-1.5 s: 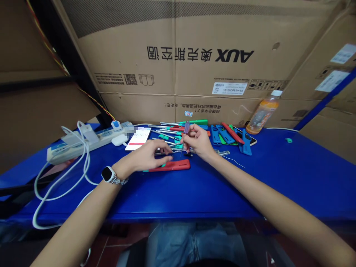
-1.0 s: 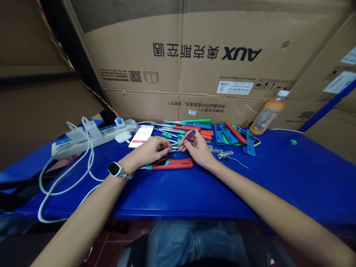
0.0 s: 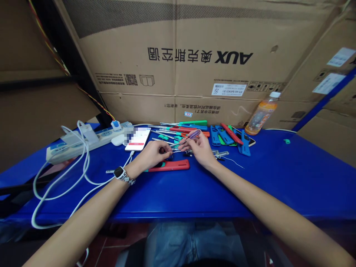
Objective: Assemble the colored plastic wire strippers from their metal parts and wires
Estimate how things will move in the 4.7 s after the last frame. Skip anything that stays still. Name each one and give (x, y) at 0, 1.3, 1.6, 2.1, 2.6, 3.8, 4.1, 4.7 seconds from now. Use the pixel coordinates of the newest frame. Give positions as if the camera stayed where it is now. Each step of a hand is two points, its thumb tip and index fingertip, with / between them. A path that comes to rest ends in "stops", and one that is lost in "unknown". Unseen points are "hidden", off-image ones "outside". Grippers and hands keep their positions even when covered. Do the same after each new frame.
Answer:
purple-handled screwdriver: (187, 139) (189, 138) (197, 138) (194, 140) (192, 141) stops
red plastic tool with metal tube: (168, 166) (168, 166) (176, 163) (176, 163) (176, 163) (170, 165) stops
left hand: (172, 153)/(171, 155) (175, 152)/(175, 155) (189, 167)/(188, 158) (188, 167)/(186, 162) (187, 167)/(186, 163) (189, 134)/(186, 132) (199, 129)/(192, 132) (199, 132)/(193, 131)
right hand: (184, 137)/(189, 136) (184, 137)/(190, 138) (192, 137)/(196, 139) (188, 140)/(193, 142) (184, 143)/(190, 144) (181, 144)/(187, 144) (183, 143)/(184, 139) (182, 142)/(191, 144)

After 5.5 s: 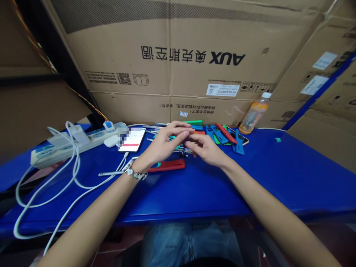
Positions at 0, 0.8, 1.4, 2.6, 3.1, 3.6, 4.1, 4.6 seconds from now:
left hand: (190, 133)/(195, 136) (193, 133)/(190, 132) (192, 135)/(194, 132) (192, 137)/(195, 132) (189, 135)/(189, 136) (177, 170)/(178, 164) stops
right hand: (183, 143)/(178, 144) (180, 143)/(184, 145) (182, 142)/(188, 144) (181, 145)/(182, 142) (182, 144)/(179, 139) (179, 144)/(184, 139) (183, 138)/(181, 135) (176, 140)/(188, 143)

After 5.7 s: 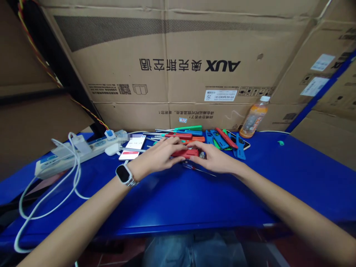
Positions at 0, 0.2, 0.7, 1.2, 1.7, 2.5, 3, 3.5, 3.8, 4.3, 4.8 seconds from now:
red plastic tool with metal tube: (181, 154) (187, 133) (188, 129) (192, 128) (185, 130) stops
blue plastic shell half: hidden hidden hidden hidden hidden (186, 156) (183, 156) (178, 163) (178, 160) (178, 177) (175, 179)
blue plastic shell half: hidden hidden hidden hidden hidden (180, 151) (174, 149) (173, 147) (172, 148) (181, 147) (180, 148)
left hand: (185, 159)/(188, 153) (188, 137)/(189, 131) (184, 131)/(188, 128) (198, 132)/(200, 133) (203, 138)/(205, 137) (175, 160)/(176, 149) (167, 154)/(168, 146) (164, 148)/(166, 150) (168, 149)/(168, 148) (179, 182)/(173, 175) (165, 154)/(165, 151)
right hand: (190, 157)/(184, 149) (191, 137)/(187, 131) (191, 130)/(189, 127) (207, 141)/(212, 137) (214, 142)/(214, 134) (188, 156)/(186, 149) (191, 155)/(188, 145) (191, 159)/(186, 156) (192, 155)/(190, 155) (191, 144)/(189, 145) (187, 155)/(186, 154)

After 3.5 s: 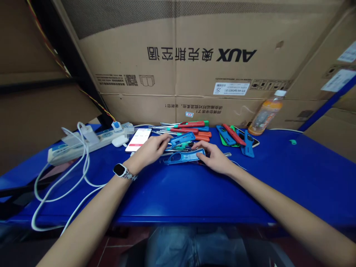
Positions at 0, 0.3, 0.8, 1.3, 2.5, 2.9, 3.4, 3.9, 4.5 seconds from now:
blue plastic shell half: (184, 156) (184, 153) (184, 170) (181, 172) (181, 172) (181, 172) (181, 172) (181, 172) (183, 166)
blue plastic shell half: (181, 139) (181, 139) (188, 140) stops
metal tube with green collar: hidden hidden hidden hidden (174, 143) (169, 148) (166, 155) (162, 166) (154, 166)
left hand: (170, 140)/(172, 142) (174, 141)/(174, 141) (184, 175)/(178, 168) (171, 147)/(171, 144) (180, 144)/(181, 144) (168, 147)/(168, 151) (175, 159)/(175, 150) (176, 166)/(181, 167) (177, 165)/(180, 168)
right hand: (197, 153)/(192, 150) (198, 149)/(196, 149) (197, 138)/(195, 139) (193, 149)/(192, 148) (190, 140)/(189, 143) (187, 155)/(186, 149) (184, 159)/(181, 159) (186, 162)/(180, 162) (190, 169)/(192, 168)

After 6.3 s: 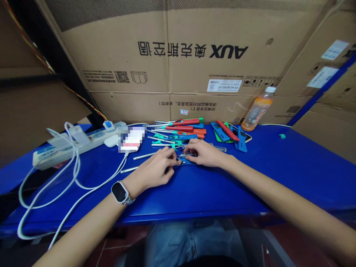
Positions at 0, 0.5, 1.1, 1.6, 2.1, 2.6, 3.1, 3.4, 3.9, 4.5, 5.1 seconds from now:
clear cartridge with wire: (187, 154) (187, 152) (192, 148) (189, 158) (188, 159) (184, 160) (181, 160) stops
left hand: (171, 167)/(181, 167) (171, 167)/(181, 167) (172, 167)/(181, 167) (172, 168)/(183, 166) (173, 165)/(183, 163) (172, 158)/(175, 159) (169, 158)/(173, 161) (169, 158)/(170, 161) (168, 156)/(170, 159) (169, 157)/(168, 160) (172, 158)/(175, 161)
right hand: (187, 157)/(185, 155) (185, 156)/(186, 156) (186, 155)/(187, 154) (188, 160)/(187, 158) (189, 160)/(188, 160) (188, 159)/(184, 156) (180, 158)/(179, 160) stops

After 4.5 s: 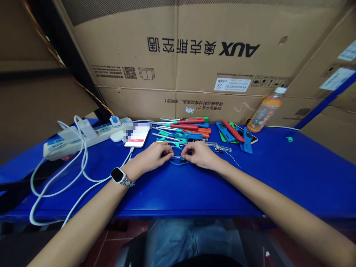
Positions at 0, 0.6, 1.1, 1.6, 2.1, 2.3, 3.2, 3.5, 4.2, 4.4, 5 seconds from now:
metal tube with green collar: hidden hidden hidden (163, 157) (164, 159) (164, 159) (166, 159) (166, 158) (149, 160) (144, 160) hidden
clear cartridge with wire: (185, 159) (185, 158) (185, 159) (186, 159) (187, 160) (187, 160) (190, 160) (193, 159) stops
small green plastic trigger: hidden hidden hidden (177, 145) (177, 145) (177, 145) (177, 145) (177, 145) (180, 146) (182, 148) (183, 141)
left hand: (174, 154)/(172, 158) (176, 155)/(179, 158) (173, 156)/(177, 160) (170, 159)/(173, 157) (167, 160)/(169, 161) (167, 160)/(170, 162) (178, 165)/(176, 159) (174, 159)/(174, 156) (178, 150)/(183, 146) (182, 151)/(181, 151) (176, 141)/(179, 133)
right hand: (185, 156)/(182, 158) (184, 156)/(182, 157) (185, 157)/(182, 158) (188, 157)/(185, 158) (187, 157)/(185, 159) (188, 157)/(185, 159) (187, 155)/(185, 156) (192, 148)/(190, 149) (183, 147)/(185, 150) (182, 144)/(184, 146) (184, 141)/(185, 144)

